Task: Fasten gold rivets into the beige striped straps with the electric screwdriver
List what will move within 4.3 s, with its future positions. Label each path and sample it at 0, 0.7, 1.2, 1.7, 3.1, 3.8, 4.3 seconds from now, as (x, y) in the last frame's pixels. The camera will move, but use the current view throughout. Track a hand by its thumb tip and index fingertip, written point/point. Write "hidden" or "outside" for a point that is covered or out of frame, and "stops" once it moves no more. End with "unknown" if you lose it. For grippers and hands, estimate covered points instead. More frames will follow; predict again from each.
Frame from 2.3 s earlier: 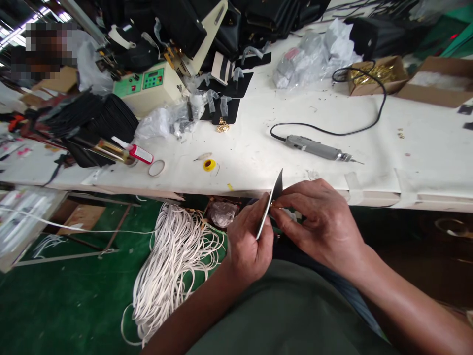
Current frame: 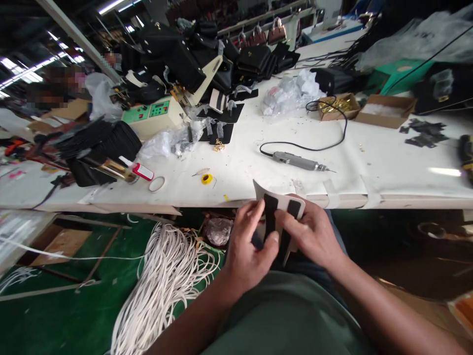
beige panel with black stripes: (279, 223) (274, 215) (272, 214) (270, 212) (268, 210) stops
left hand: (273, 232)/(266, 201) (269, 198)/(254, 178) (267, 187)/(269, 180) (267, 186)/(264, 182) (266, 183)/(267, 180) stops
right hand: (278, 211)/(278, 215) (273, 193)/(279, 203) (268, 183)/(274, 187) (268, 183)/(273, 185) (288, 166)/(290, 165) (369, 138)/(369, 138) (364, 143)/(364, 149)

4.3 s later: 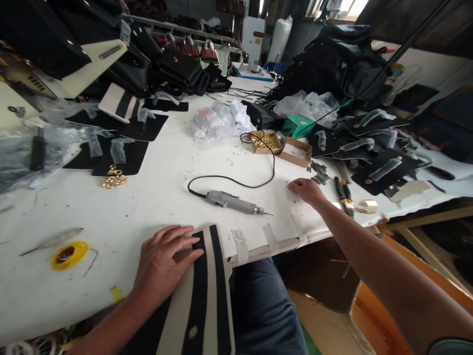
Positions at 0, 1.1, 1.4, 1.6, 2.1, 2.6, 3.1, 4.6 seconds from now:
beige panel with black stripes: (200, 296) (200, 301) (200, 302) (201, 302) (208, 299) (213, 301) (218, 304) (212, 293)
small gold rivet screw: hidden hidden hidden hidden (293, 188) (234, 229) (196, 247) (195, 251)
left hand: (198, 247)/(198, 242) (198, 248)/(198, 242) (198, 249)/(198, 242) (198, 249)/(198, 243) (201, 252)/(199, 244) (204, 255)/(199, 246) stops
right hand: (291, 185)/(291, 189) (291, 188)/(290, 189) (291, 188)/(291, 190) (293, 187)/(293, 190) (293, 189)/(295, 191) (234, 229)/(240, 229) (198, 251)/(200, 253) (208, 231)/(212, 229)

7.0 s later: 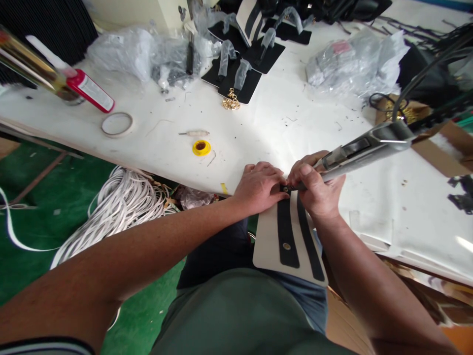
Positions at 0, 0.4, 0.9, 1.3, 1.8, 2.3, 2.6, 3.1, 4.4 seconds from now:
beige panel with black stripes: (289, 235) (287, 234) (285, 232) (283, 225) (282, 219) (288, 244) (280, 226) (295, 249) (302, 274)
gray electric screwdriver: (352, 155) (346, 156) (343, 157) (355, 149) (333, 172) (346, 184) stops
left hand: (287, 197)/(285, 187) (287, 197)/(285, 187) (287, 197)/(283, 186) (287, 198)/(284, 186) (284, 196)/(284, 186) (287, 213)/(282, 198) (268, 219)/(271, 214) (287, 237)/(286, 234) (300, 242)/(303, 226)
right hand: (300, 166)/(307, 183) (297, 168)/(303, 176) (293, 169)/(300, 180) (316, 152)/(307, 170) (331, 182)/(334, 175) (295, 243)/(293, 228) (260, 280)/(257, 272) (307, 240)/(307, 234) (328, 247)/(318, 239)

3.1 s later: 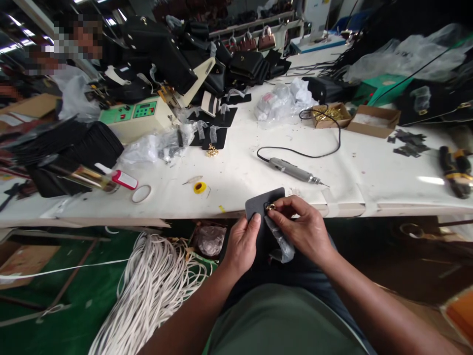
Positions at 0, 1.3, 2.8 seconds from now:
beige panel with black stripes: (269, 223) (275, 235) (269, 210)
left hand: (258, 215)/(266, 219) (264, 213)/(271, 207) (270, 216)/(271, 220)
right hand: (271, 212)/(272, 210) (279, 209)/(276, 208) (285, 233)/(287, 229)

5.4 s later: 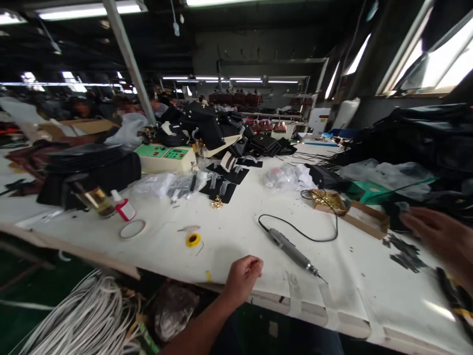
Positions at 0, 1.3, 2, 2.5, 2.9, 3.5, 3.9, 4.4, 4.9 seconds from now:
small pointed hand tool: (190, 228) (190, 228) (190, 228) (190, 228) (190, 228) (190, 228) (193, 232) (204, 222) (207, 242)
bunch of gold ring fittings: (217, 203) (218, 207) (227, 220) (228, 224) (230, 221) stops
single gold ring fitting: hidden hidden hidden hidden (205, 244) (198, 249) (189, 253) (188, 251) (194, 252)
left hand: (263, 262)/(265, 269) (261, 281)/(267, 278) (245, 272)/(251, 273) (227, 253)/(230, 255) (212, 245)/(208, 245) (202, 250)/(200, 249) (192, 251)/(190, 253) (190, 252)/(189, 252) (194, 254)/(194, 250)

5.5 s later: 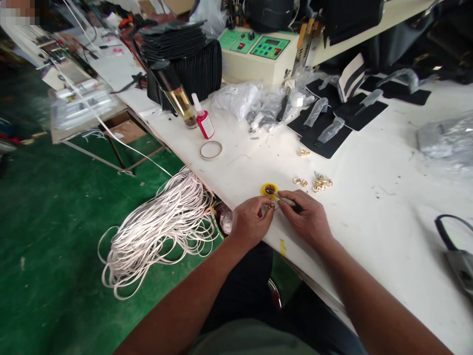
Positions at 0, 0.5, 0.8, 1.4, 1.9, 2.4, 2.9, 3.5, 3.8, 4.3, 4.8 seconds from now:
small pointed hand tool: (287, 200) (289, 198) (298, 194) (295, 197) (293, 198) (292, 194) (294, 195) (294, 198) stops
right hand: (281, 201)/(277, 195) (285, 200)/(283, 194) (295, 195)/(293, 191) (294, 195)/(292, 197) (287, 198)/(288, 199) (295, 196)/(291, 198) (292, 198)/(290, 200) (288, 199)/(287, 202) (286, 201)/(286, 202) (286, 202)/(284, 203) (288, 202)/(286, 208)

